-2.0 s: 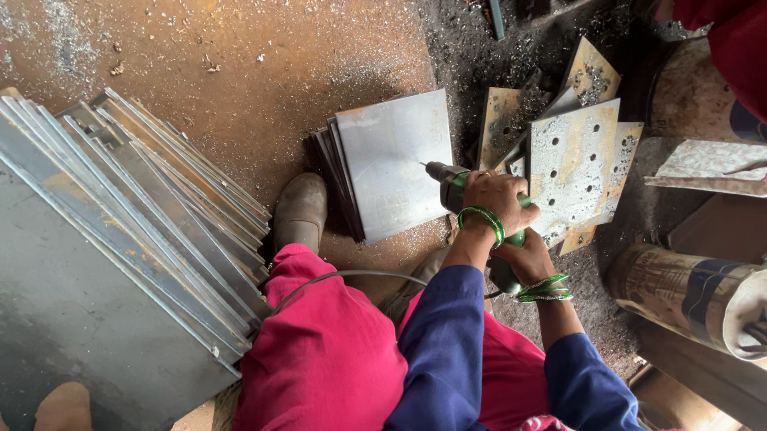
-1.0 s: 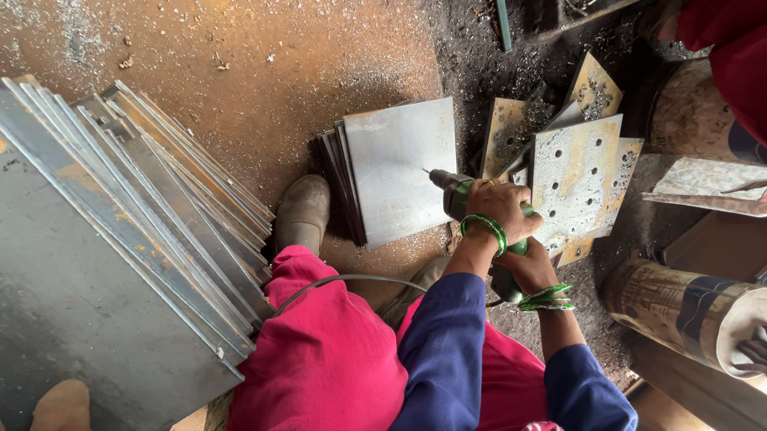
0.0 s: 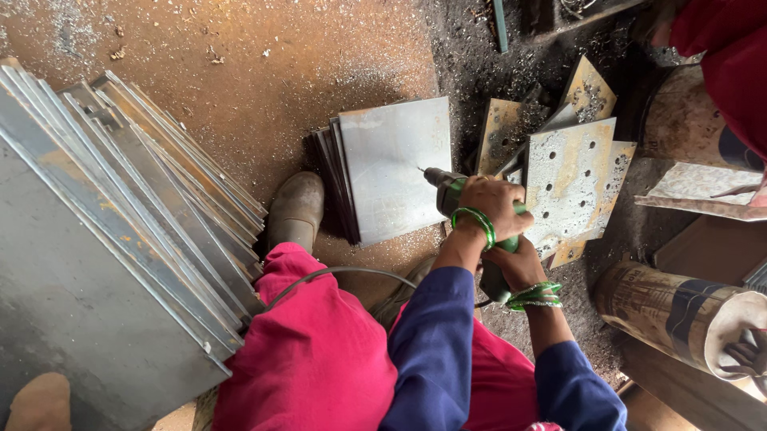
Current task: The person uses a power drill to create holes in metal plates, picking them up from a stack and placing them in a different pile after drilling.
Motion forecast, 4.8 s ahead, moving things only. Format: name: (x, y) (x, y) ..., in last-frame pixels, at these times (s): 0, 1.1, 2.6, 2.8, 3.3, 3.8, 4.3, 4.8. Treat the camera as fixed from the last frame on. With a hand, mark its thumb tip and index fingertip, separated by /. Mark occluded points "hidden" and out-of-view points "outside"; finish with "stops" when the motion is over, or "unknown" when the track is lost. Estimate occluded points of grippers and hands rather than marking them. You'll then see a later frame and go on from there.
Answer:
green power drill: (477, 212) (479, 205) (468, 204) (474, 202) (490, 248) (491, 252) (486, 252) (493, 245)
left hand: (529, 219)/(517, 209) (517, 202)/(509, 193) (497, 191)/(487, 187) (450, 155)/(440, 150) outside outside outside outside
right hand: (482, 251)/(487, 243) (477, 240)/(489, 232) (456, 234)/(470, 212) (454, 216)/(466, 206) (477, 214)/(471, 204) (478, 227)/(473, 212) (477, 219)/(474, 206) (475, 215)/(477, 201)

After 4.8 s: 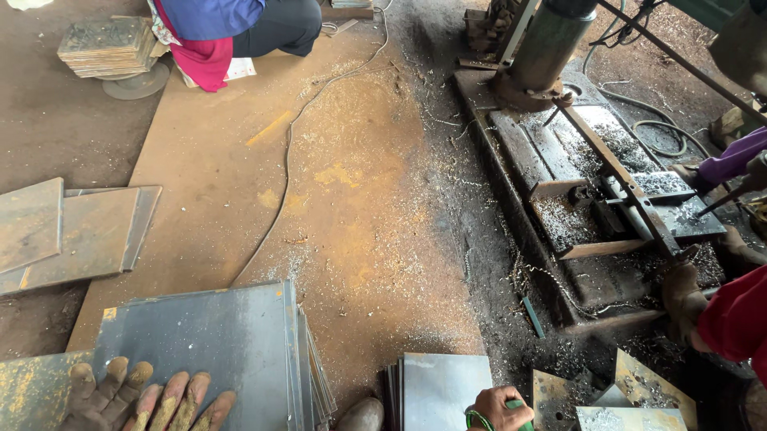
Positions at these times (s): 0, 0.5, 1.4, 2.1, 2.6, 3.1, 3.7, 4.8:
green power drill: (516, 414) (515, 410) (507, 408) (509, 397) (510, 380) (506, 374) stops
left hand: (158, 347)/(149, 360) (157, 348)/(149, 360) (172, 351)/(164, 366) (521, 385)/(512, 385) (524, 371)/(515, 371) (524, 364)/(516, 361) stops
right hand: (525, 423)/(524, 408) (521, 422)/(524, 407) (501, 424)/(512, 410) (502, 426)/(519, 422) (506, 413)/(516, 406) (510, 409)/(522, 404) stops

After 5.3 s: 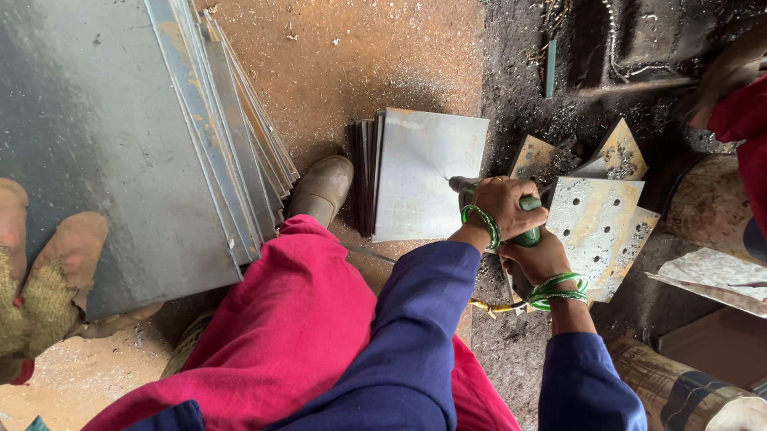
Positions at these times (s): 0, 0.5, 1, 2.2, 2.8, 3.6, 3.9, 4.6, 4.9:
green power drill: (509, 214) (505, 228) (510, 249) (479, 223) (476, 224) (470, 222) (467, 215) (452, 207) (452, 211)
left hand: (544, 211)/(531, 205) (541, 229)/(528, 218) (572, 273)/(558, 253) (530, 229)/(518, 212) (524, 227)/(514, 212) (515, 220)/(503, 212) (490, 203)/(481, 201) (470, 195)/(466, 193) (466, 196)/(464, 193)
right hand: (500, 251)/(511, 245) (493, 263)/(503, 254) (512, 297)/(519, 282) (485, 266)/(488, 250) (478, 266)/(483, 252) (469, 261)/(480, 246) (446, 248)/(468, 219) (450, 241)/(466, 221) (454, 242)/(467, 224)

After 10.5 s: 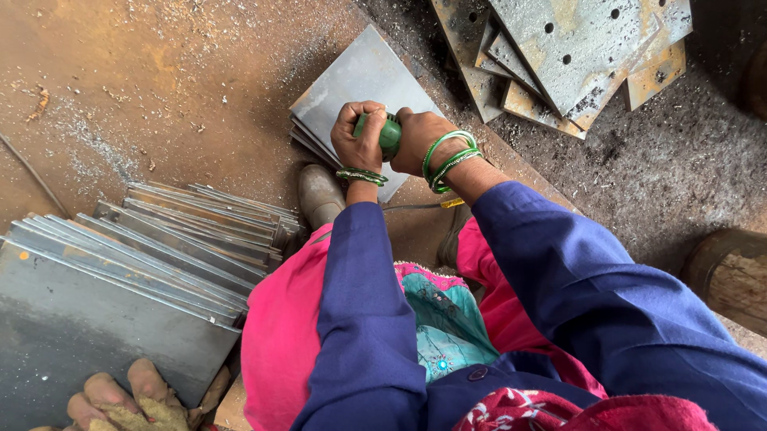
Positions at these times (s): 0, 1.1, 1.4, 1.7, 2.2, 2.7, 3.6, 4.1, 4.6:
green power drill: (385, 133) (388, 133) (430, 151) (512, 161) (383, 178) (387, 154) (355, 142) (348, 137) (351, 145)
square gray metal plate: (368, 97) (368, 97) (368, 97) (368, 97) (368, 97) (368, 97) (383, 121) (380, 121) (376, 126)
left hand: (379, 111)/(376, 112) (384, 108)/(380, 111) (432, 124)/(424, 123) (542, 164)/(498, 129) (440, 215)/(405, 172) (393, 189)/(407, 157) (394, 178)/(389, 150) (387, 176)/(385, 150) (388, 180)/(385, 156)
right hand: (397, 159)/(406, 128) (399, 163)/(409, 126) (435, 190)/(447, 132) (498, 199)/(507, 164) (406, 257)/(421, 157) (400, 271)/(410, 171) (472, 143)/(468, 127) (468, 151)/(465, 127) (461, 157)/(466, 138)

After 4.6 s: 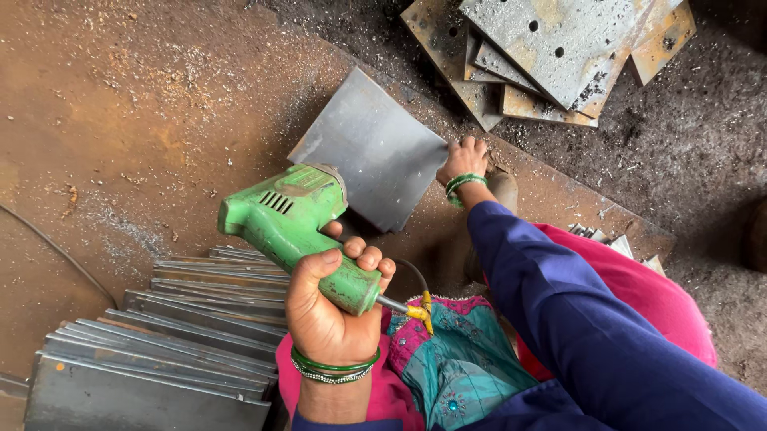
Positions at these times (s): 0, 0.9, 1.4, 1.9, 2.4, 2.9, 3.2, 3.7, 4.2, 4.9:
green power drill: (294, 227) (296, 235) (297, 239) (288, 255) (283, 247) (261, 239) (263, 229) (250, 212) (212, 213) (174, 212)
square gray metal plate: (369, 148) (361, 157) (372, 153) (368, 107) (377, 116) (335, 52) (319, 74) (398, 57) (717, 195) (560, 248)
left hand: (333, 255)/(334, 225) (342, 260)/(338, 234) (339, 260)/(335, 238) (334, 256)/(327, 247) (327, 246)/(324, 239) (306, 245)/(302, 230) (306, 235)/(306, 222) (296, 212)/(289, 209) (243, 219)/(245, 217) (151, 239)/(168, 218)
right hand: (452, 167)/(454, 146) (358, 240)/(359, 249) (380, 210)/(382, 223) (366, 119)/(372, 133) (386, 131)/(398, 153) (326, 62)/(340, 82) (311, 71)/(326, 83) (425, 63)/(427, 77) outside/(751, 235) (627, 292)/(617, 292)

